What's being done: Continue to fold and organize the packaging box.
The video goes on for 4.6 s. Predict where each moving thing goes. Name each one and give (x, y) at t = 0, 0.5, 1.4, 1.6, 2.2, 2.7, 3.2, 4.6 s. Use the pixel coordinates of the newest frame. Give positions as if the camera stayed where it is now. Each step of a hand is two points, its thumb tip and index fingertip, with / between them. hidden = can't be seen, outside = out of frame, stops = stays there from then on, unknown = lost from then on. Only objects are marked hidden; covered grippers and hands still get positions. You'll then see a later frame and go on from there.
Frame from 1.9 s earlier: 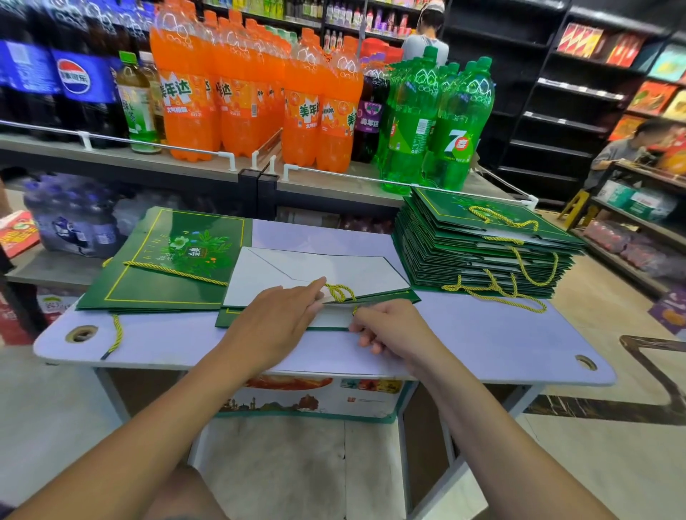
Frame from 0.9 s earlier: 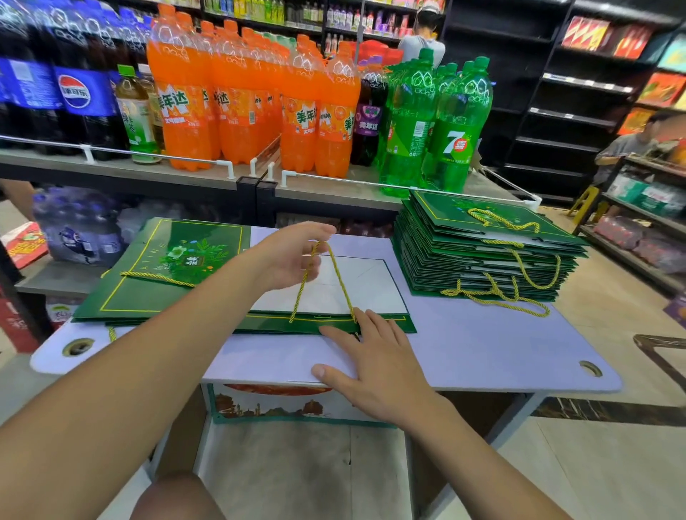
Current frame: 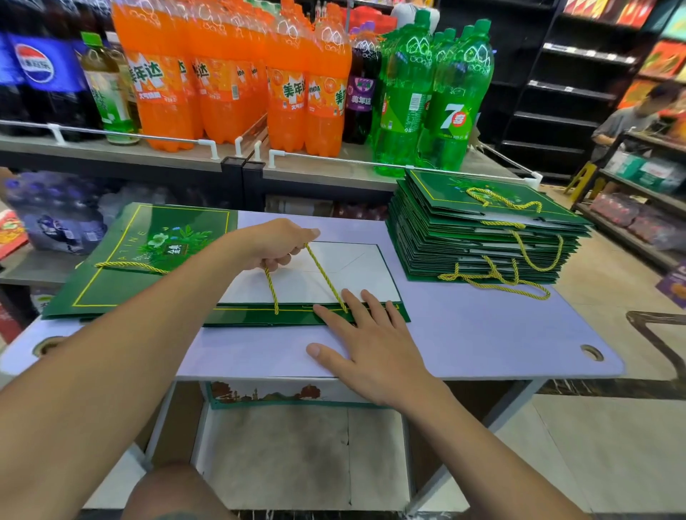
green paper gift bag with yellow rope handles: (311, 284) (306, 282) (284, 243) (317, 234) (319, 317) (317, 325) (317, 329) (340, 149)
left hand: (318, 229)/(296, 247) (253, 253)/(247, 245) (216, 243)/(230, 228) (207, 178)/(220, 176) (236, 264)/(219, 236) (297, 317)/(293, 277) (297, 318)/(292, 279) (222, 120)/(214, 101)
right hand: (314, 344)/(318, 300) (315, 343)/(321, 294) (352, 230)/(364, 234) (357, 148)/(373, 162) (340, 246)/(348, 252) (329, 326)/(351, 281) (327, 327)/(352, 283) (420, 172)/(432, 156)

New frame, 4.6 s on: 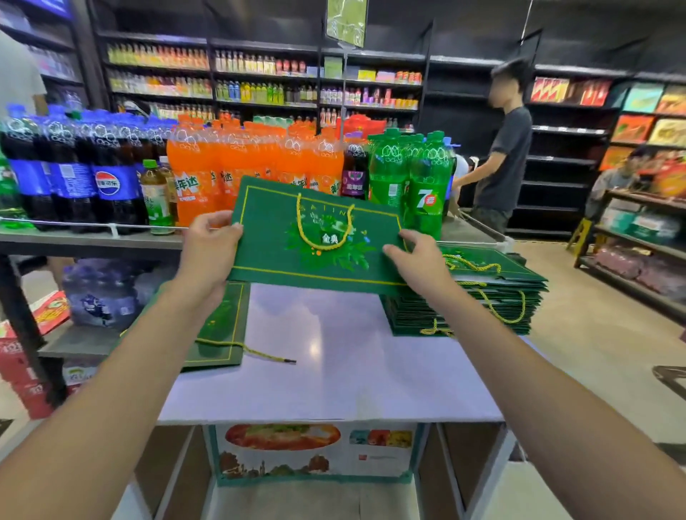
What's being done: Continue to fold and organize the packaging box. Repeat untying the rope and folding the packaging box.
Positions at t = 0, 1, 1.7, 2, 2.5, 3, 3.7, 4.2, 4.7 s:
green paper gift bag with yellow rope handles: (322, 238) (458, 261) (464, 261) stops
green paper gift bag with yellow rope handles: (214, 325) (214, 325) (214, 325) (185, 322) (230, 335) (264, 334) (298, 338) stops
left hand: (241, 225)/(236, 213) (405, 255)/(391, 249) (313, 293)/(317, 280) (237, 334)/(230, 321) (250, 346)/(260, 326) (244, 335)/(263, 335) (261, 367)/(271, 341) stops
right hand: (385, 249)/(396, 235) (496, 263)/(509, 258) (352, 293)/(352, 274) (315, 341)/(317, 326) (324, 331)/(319, 328) (308, 348)/(318, 361) (323, 342)/(319, 350) (290, 329)/(292, 319) (280, 324)/(280, 328)

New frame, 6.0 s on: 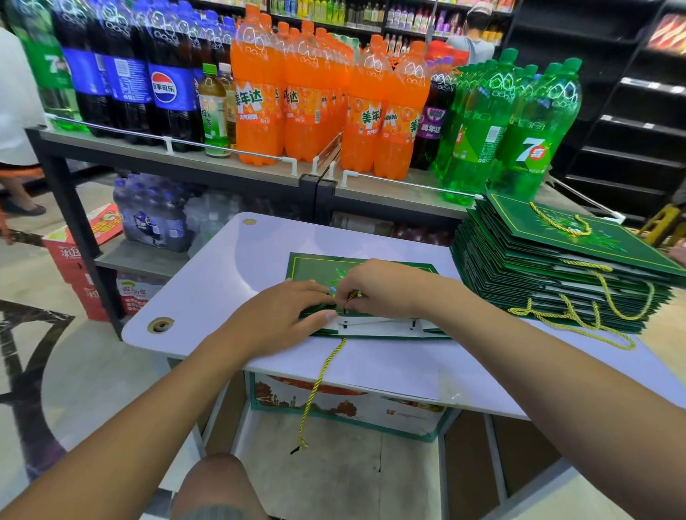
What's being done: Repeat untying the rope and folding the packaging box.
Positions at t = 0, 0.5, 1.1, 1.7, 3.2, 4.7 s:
green paper gift bag with yellow rope handles: (367, 294) (367, 292) (363, 290) (359, 288) (357, 284) (354, 290)
left hand: (333, 309)/(338, 301) (326, 318)/(335, 309) (322, 317)/(321, 311) (323, 304)/(321, 302) (327, 297)/(325, 273) (332, 306)/(330, 277)
right hand: (348, 300)/(345, 307) (345, 295)/(346, 304) (342, 292)/(343, 301) (332, 287)/(334, 295) (347, 253)/(351, 260) (348, 238)/(364, 269)

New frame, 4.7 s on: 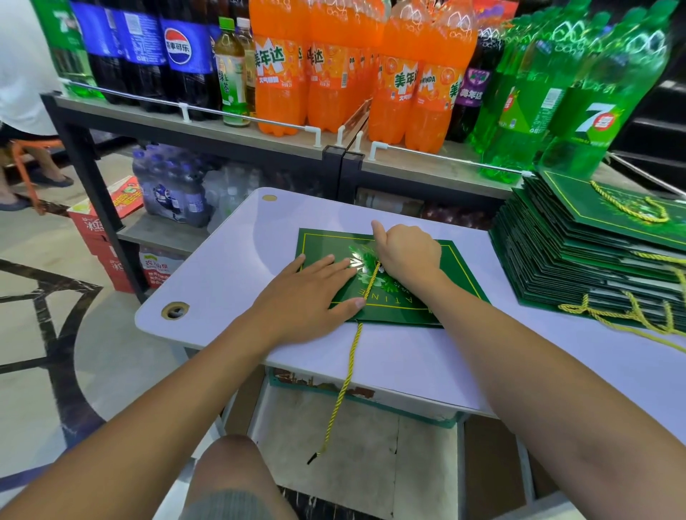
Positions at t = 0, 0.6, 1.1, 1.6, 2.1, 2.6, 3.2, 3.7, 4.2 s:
green paper gift bag with yellow rope handles: (384, 278) (380, 274) (372, 261) (387, 161) (520, 219) (391, 283) (415, 293) (402, 286) (408, 291)
left hand: (360, 296)/(357, 263) (358, 289)/(351, 257) (299, 237)/(289, 211) (380, 85)/(384, 42) (525, 249)/(558, 201) (479, 356)/(485, 306) (402, 281)/(438, 260) (414, 285)/(441, 246) (362, 330)/(370, 292)
right hand: (377, 219)/(394, 253) (382, 233)/(389, 247) (408, 286)/(413, 270) (444, 150)/(410, 179) (568, 166)/(493, 206) (471, 293)/(466, 286) (464, 295)/(460, 278) (464, 298)/(458, 283) (404, 328)/(389, 321)

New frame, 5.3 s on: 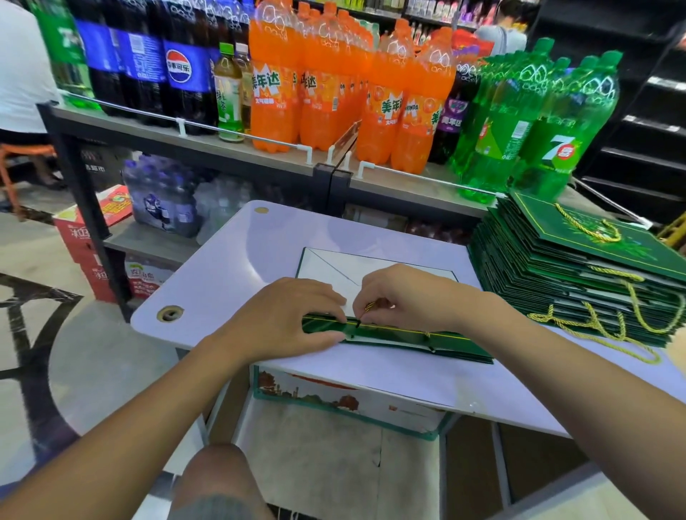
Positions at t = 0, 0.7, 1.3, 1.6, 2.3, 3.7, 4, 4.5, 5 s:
green paper gift bag with yellow rope handles: (386, 300) (369, 289) (374, 289) (373, 288) (368, 291) (373, 294) (382, 326) (368, 226) (414, 122)
left hand: (343, 332)/(348, 319) (333, 297)/(336, 293) (329, 295)/(331, 289) (330, 293)/(331, 289) (332, 304)/(333, 268) (329, 304)/(336, 284) (320, 406)/(340, 320) (324, 194)/(276, 126) (370, 191)/(387, 143)
right hand: (365, 315)/(360, 322) (375, 278)/(376, 295) (349, 307)/(347, 334) (354, 316)/(370, 338) (370, 273)/(371, 269) (436, 300)/(445, 288) (448, 378)/(451, 329) (455, 294)/(448, 295) (429, 232)/(414, 234)

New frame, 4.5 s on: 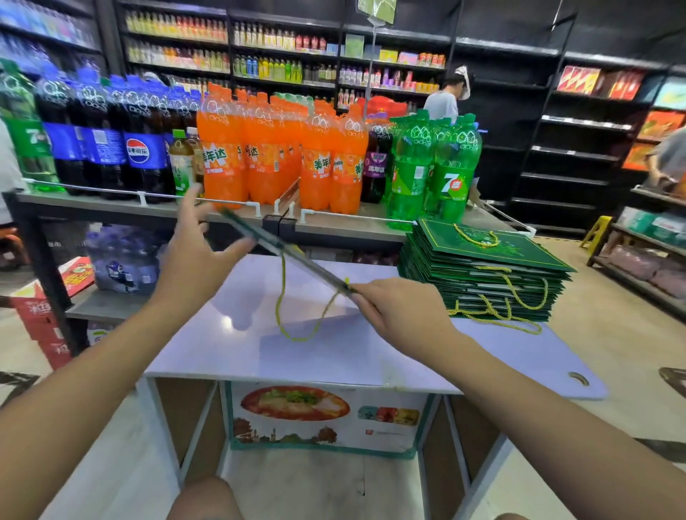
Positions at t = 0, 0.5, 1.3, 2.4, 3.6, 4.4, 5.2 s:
green paper gift bag with yellow rope handles: (289, 255) (314, 182) (332, 323) (322, 327) (459, 188) (492, 239) (508, 238)
left hand: (255, 237)/(216, 195) (291, 231)/(299, 197) (327, 314)/(324, 293) (272, 303)/(253, 290) (395, 191)/(400, 173) (445, 231)/(438, 222) (468, 189)/(473, 158)
right hand: (354, 293)/(356, 297) (333, 254)/(325, 257) (346, 310)/(356, 294) (376, 315)/(395, 305) (515, 193)/(520, 187) (550, 246)/(552, 243) (548, 193)/(554, 165)

